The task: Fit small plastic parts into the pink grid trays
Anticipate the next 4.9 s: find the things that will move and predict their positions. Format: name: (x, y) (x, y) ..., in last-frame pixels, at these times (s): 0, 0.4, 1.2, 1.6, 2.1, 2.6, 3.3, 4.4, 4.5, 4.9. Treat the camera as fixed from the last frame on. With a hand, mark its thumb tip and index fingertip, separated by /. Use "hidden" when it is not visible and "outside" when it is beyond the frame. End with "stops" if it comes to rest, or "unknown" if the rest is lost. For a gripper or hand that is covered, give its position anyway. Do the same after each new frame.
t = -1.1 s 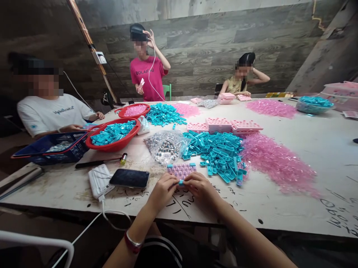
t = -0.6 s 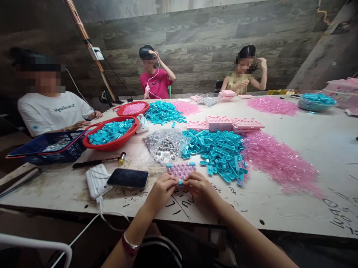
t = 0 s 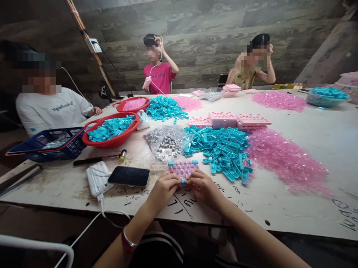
pink grid tray: (183, 171) (183, 171) (181, 172) (181, 171) (189, 179) (189, 177) (190, 178) (188, 180) (189, 182) (190, 179)
long blue plastic key: (183, 180) (183, 181) (183, 180) (187, 183) (192, 187) stops
medium blue plastic key: hidden hidden hidden hidden hidden hidden hidden (209, 154) (191, 170) (195, 164)
left hand: (180, 183)/(184, 184) (179, 182)/(184, 185) (179, 183)/(184, 184) (181, 183)/(185, 185) (187, 191)/(190, 191) (186, 190)/(191, 190) (184, 186)/(189, 185) (175, 177)/(178, 170) (177, 179)/(179, 172) (182, 182)/(182, 184)
right hand: (188, 182)/(187, 189) (189, 182)/(188, 190) (187, 181)/(185, 186) (188, 182)/(186, 187) (246, 151)/(239, 145) (234, 146)/(231, 142) (227, 137)/(219, 133) (203, 155)/(204, 152) (187, 172)/(188, 168) (190, 166)/(191, 163)

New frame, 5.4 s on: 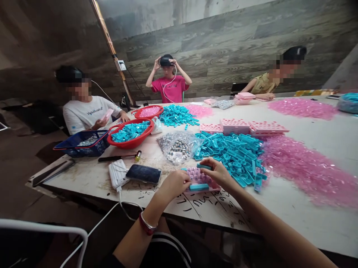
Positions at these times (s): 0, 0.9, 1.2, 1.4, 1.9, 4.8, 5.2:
medium blue plastic key: (204, 167) (192, 180) (191, 181) (192, 182) stops
left hand: (191, 182)/(191, 188) (187, 183)/(190, 178) (186, 183)/(190, 181) (185, 185)/(192, 183) (187, 189)/(191, 189) (187, 185)/(192, 184) (179, 161)/(186, 159)
right hand: (199, 170)/(200, 165) (197, 182)/(193, 181) (196, 182)/(193, 185) (196, 185)/(193, 187) (193, 183)/(194, 191) (197, 187)/(194, 189) (204, 171)/(201, 172)

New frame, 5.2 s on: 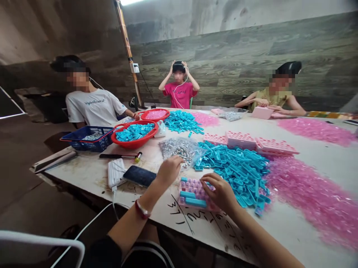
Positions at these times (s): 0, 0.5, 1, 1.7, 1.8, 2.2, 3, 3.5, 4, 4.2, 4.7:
pink grid tray: (196, 193) (199, 193) (198, 194) (205, 201) (203, 199) (199, 197) (187, 190) stops
short blue plastic key: hidden hidden hidden hidden hidden hidden (211, 182) (215, 179) (215, 174) (213, 175) (209, 174)
left hand: (179, 168)/(186, 168) (185, 161)/(187, 164) (189, 159)/(193, 159) (205, 201)/(210, 195) (205, 201)/(209, 195) (201, 196)/(206, 193) (201, 192)/(207, 194) (202, 196)/(206, 199) (203, 203)/(206, 201) (204, 205)/(204, 204) (204, 206)/(204, 208)
right hand: (203, 182)/(200, 183) (206, 179)/(200, 178) (206, 175)/(199, 169) (208, 177)/(204, 176) (209, 177)/(203, 176) (213, 175)/(208, 176) (212, 184)/(207, 184) (215, 180)/(213, 180) (216, 177)/(213, 174) (214, 176)/(209, 177) (212, 179)/(208, 169)

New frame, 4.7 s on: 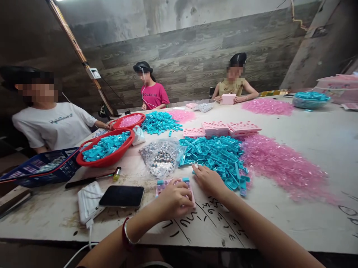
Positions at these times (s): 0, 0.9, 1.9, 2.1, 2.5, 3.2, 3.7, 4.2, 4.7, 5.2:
pink grid tray: (175, 193) (175, 193) (173, 191) (174, 192) (170, 189) (167, 187) (167, 188) (167, 188) (167, 186) (182, 198)
short blue plastic key: (194, 171) (194, 174) (193, 176) (193, 176) (192, 176) (184, 189) (183, 189) (183, 190) (191, 198) (201, 207)
left hand: (195, 208)/(195, 210) (193, 208)/(196, 210) (191, 205)/(194, 207) (190, 203)/(196, 200) (190, 196)/(191, 193) (183, 191)/(181, 190) (182, 193)/(183, 197) (184, 191)/(182, 199) (182, 192)/(182, 200) (197, 212)/(198, 215)
right hand: (198, 176)/(192, 166) (194, 179)/(190, 172) (198, 177)/(191, 174) (197, 177)/(192, 175) (196, 178)/(192, 175) (187, 191)/(184, 190) (185, 192)/(184, 194) (184, 191)/(184, 194) (184, 193)/(184, 194) (217, 164)/(208, 160)

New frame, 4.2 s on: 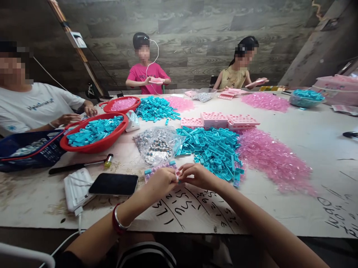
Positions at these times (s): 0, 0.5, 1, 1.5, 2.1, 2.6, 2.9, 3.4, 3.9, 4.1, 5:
pink grid tray: (162, 177) (162, 176) (178, 188) (181, 191) (184, 193) stops
short blue plastic key: (178, 179) (186, 187) (195, 196) (198, 201) (199, 204) stops
left hand: (179, 181)/(177, 188) (177, 182)/(177, 189) (192, 202)/(193, 204) (191, 208)/(195, 212) (182, 184)/(187, 185) (152, 160)/(158, 160) (155, 159)/(160, 157) (195, 194)/(197, 190) (167, 194)/(173, 192) (165, 192)/(172, 193) (167, 189)/(168, 198)
right hand: (180, 181)/(180, 183) (180, 182)/(179, 184) (213, 156)/(204, 151) (208, 155)/(204, 151) (205, 153)/(198, 152) (205, 153)/(202, 150) (205, 154)/(203, 153) (206, 152)/(203, 150) (204, 155)/(198, 153) (203, 156)/(197, 153) (200, 158)/(194, 155)

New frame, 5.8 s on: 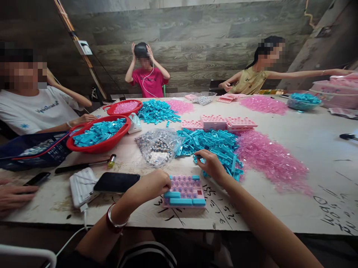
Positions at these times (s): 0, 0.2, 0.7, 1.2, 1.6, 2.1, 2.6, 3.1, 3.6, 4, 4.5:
pink grid tray: (184, 191) (184, 191) (184, 191) (184, 191) (184, 191) (188, 187) (192, 185) (192, 185) (192, 185) (190, 184) (189, 182)
long blue plastic key: (181, 202) (181, 202) (181, 202) (181, 202) (181, 202) (186, 197) (189, 191) stops
medium blue plastic key: (172, 194) (172, 194) (172, 194) (172, 194) (172, 194) (177, 191) (181, 185) stops
blue plastic key: (197, 157) (197, 157) (197, 157) (197, 157) (197, 157) (196, 157) (181, 171) (180, 176) (179, 179) hidden hidden
left hand: (166, 186)/(168, 195) (165, 187)/(167, 195) (167, 186)/(167, 193) (166, 187)/(169, 193) (169, 186)/(169, 191) (178, 205)/(182, 173) (179, 174)/(178, 171) (179, 179)/(178, 176) (176, 180)/(179, 180) (177, 181)/(177, 183) (177, 181)/(175, 186)
right hand: (199, 159)/(193, 156) (199, 159)/(193, 156) (198, 159)/(193, 157) (198, 159)/(193, 157) (198, 159)/(193, 157) (195, 161)/(191, 157) (186, 175)/(182, 171) (182, 179)/(179, 177) (181, 180)/(179, 182) (179, 182)/(180, 187) (179, 180)/(183, 190)

